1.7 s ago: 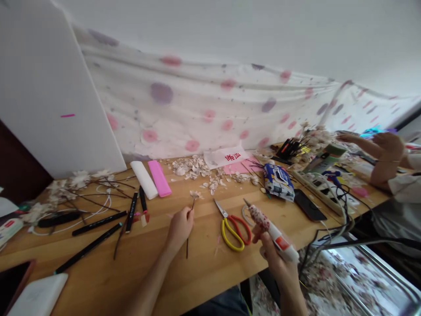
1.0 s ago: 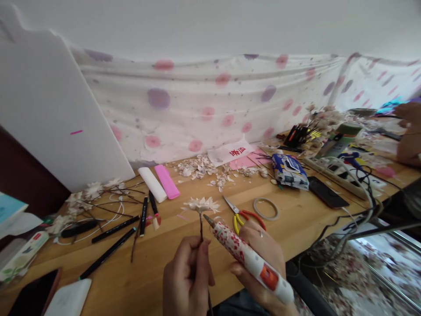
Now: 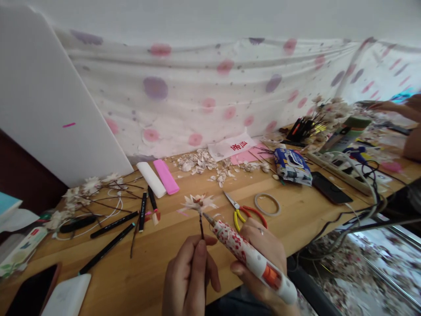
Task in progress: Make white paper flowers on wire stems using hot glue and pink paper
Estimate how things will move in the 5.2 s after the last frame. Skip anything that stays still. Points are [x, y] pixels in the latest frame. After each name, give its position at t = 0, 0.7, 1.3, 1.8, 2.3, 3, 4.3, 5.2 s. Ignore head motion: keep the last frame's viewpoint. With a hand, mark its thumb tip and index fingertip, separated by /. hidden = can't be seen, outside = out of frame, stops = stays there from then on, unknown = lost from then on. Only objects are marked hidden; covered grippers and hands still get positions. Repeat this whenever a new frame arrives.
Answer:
white paper flower on wire stem: [201, 218] [200, 219] [202, 219] [166, 210] [150, 212] [136, 206] [205, 157] [207, 162]
white and red hot glue gun: [253, 260] [256, 263] [248, 247] [295, 203] stops
small pink paper strip: [182, 211] [182, 211] [182, 211] [182, 211] [182, 211] hidden [211, 145] [210, 145]
left hand: [203, 237]/[214, 246] [200, 241]/[210, 262] [192, 241]/[196, 271] [166, 226]/[176, 239] [151, 223]/[159, 236] [133, 216]/[148, 226] [205, 166]/[209, 175] [209, 172]/[203, 159]
right hand: [232, 263]/[242, 256] [235, 274]/[245, 259] [236, 260]/[231, 258] [280, 201]/[282, 209] [293, 203]/[306, 207] [178, 212]/[182, 209] [216, 150]/[227, 144] [215, 150]/[225, 146]

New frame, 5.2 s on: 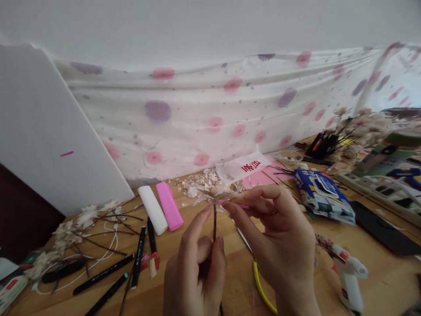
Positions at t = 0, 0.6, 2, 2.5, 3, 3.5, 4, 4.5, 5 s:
white paper flower on wire stem: [215, 215] [215, 216] [197, 213] [189, 213] [198, 214] [203, 215] [204, 220] [198, 221] [204, 217]
small pink paper strip: [220, 203] [220, 203] [207, 202] [201, 204] [207, 203] stops
left hand: [219, 236]/[210, 209] [218, 237]/[212, 209] [191, 231]/[199, 204] [178, 235]/[193, 223] [186, 236]/[208, 223] [189, 245]/[205, 239] [198, 247]/[220, 245] [189, 244]/[209, 245] [189, 234]/[210, 244]
right hand: [227, 204]/[242, 201] [228, 205]/[241, 203] [217, 205]/[223, 208] [207, 210]/[210, 207] [217, 203]/[219, 204] [218, 202]/[220, 208] [209, 210]/[210, 214] [211, 205]/[212, 212] [212, 202]/[210, 213]

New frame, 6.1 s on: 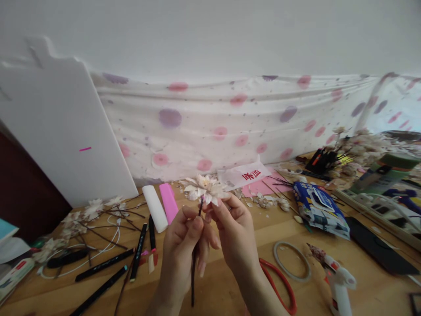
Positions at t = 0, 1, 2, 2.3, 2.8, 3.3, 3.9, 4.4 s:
left hand: [201, 217]/[206, 221] [205, 219]/[218, 226] [201, 215]/[211, 227] [206, 215]/[215, 225] [206, 213]/[208, 230] [209, 212]/[210, 221] [205, 212]/[209, 225] [202, 209]/[204, 227]

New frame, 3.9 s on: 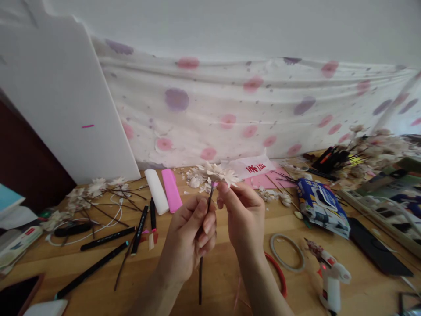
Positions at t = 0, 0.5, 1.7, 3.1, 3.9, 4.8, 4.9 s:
white paper flower on wire stem: [212, 190] [208, 192] [211, 193] [218, 201] [219, 197] [211, 195] [211, 195]
left hand: [212, 197]/[214, 211] [208, 195]/[208, 213] [210, 197]/[214, 213] [214, 210]/[216, 224] [217, 210]/[219, 227] [216, 203]/[213, 219] [214, 203]/[210, 220]
right hand: [218, 184]/[220, 188] [214, 186]/[214, 188] [215, 186]/[215, 192] [216, 201]/[210, 209] [214, 195]/[209, 197] [213, 189]/[212, 195] [210, 189]/[210, 193]

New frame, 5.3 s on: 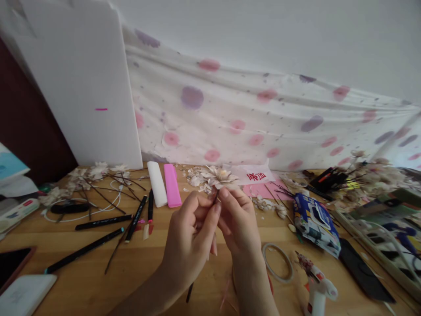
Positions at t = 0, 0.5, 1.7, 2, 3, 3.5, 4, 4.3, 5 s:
white paper flower on wire stem: [218, 191] [216, 193] [240, 210] [244, 210] [236, 202] [242, 202] [242, 207] [235, 200] [231, 196]
small pink paper strip: hidden [216, 188] hidden hidden hidden hidden hidden [238, 198] [232, 194]
left hand: [225, 202]/[216, 217] [222, 199]/[219, 215] [212, 227]/[225, 252] [215, 221]/[223, 241] [230, 220]/[229, 235] [231, 216]/[242, 229] [226, 221]/[234, 240] [223, 220]/[232, 228] [223, 212]/[225, 233]
right hand: [220, 188]/[218, 193] [217, 186]/[217, 193] [242, 208]/[235, 228] [245, 213]/[234, 222] [237, 203]/[228, 203] [248, 202]/[238, 202] [248, 207]/[233, 214] [245, 205]/[230, 202] [234, 195]/[232, 198]

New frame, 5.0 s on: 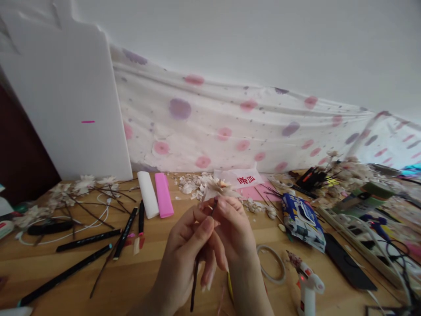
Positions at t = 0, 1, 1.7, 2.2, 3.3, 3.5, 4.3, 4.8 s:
white paper flower on wire stem: [216, 200] [209, 200] [178, 179] [141, 192] [110, 222] [112, 213] [131, 184] [117, 202]
small pink paper strip: [216, 198] [209, 197] [169, 195] [140, 193] [118, 223] [116, 212] [134, 186] [124, 203]
left hand: [209, 217]/[211, 236] [202, 217]/[197, 240] [184, 184]/[183, 196] [193, 196]/[191, 194] [191, 205]/[188, 218] [180, 199]/[175, 217] [187, 190]/[183, 203] [198, 204]/[199, 206]
right hand: [218, 199]/[216, 203] [212, 201]/[207, 205] [215, 187]/[213, 193] [197, 202]/[194, 196] [190, 212]/[190, 217] [188, 214]/[188, 215] [195, 209]/[190, 195] [195, 212]/[185, 211]

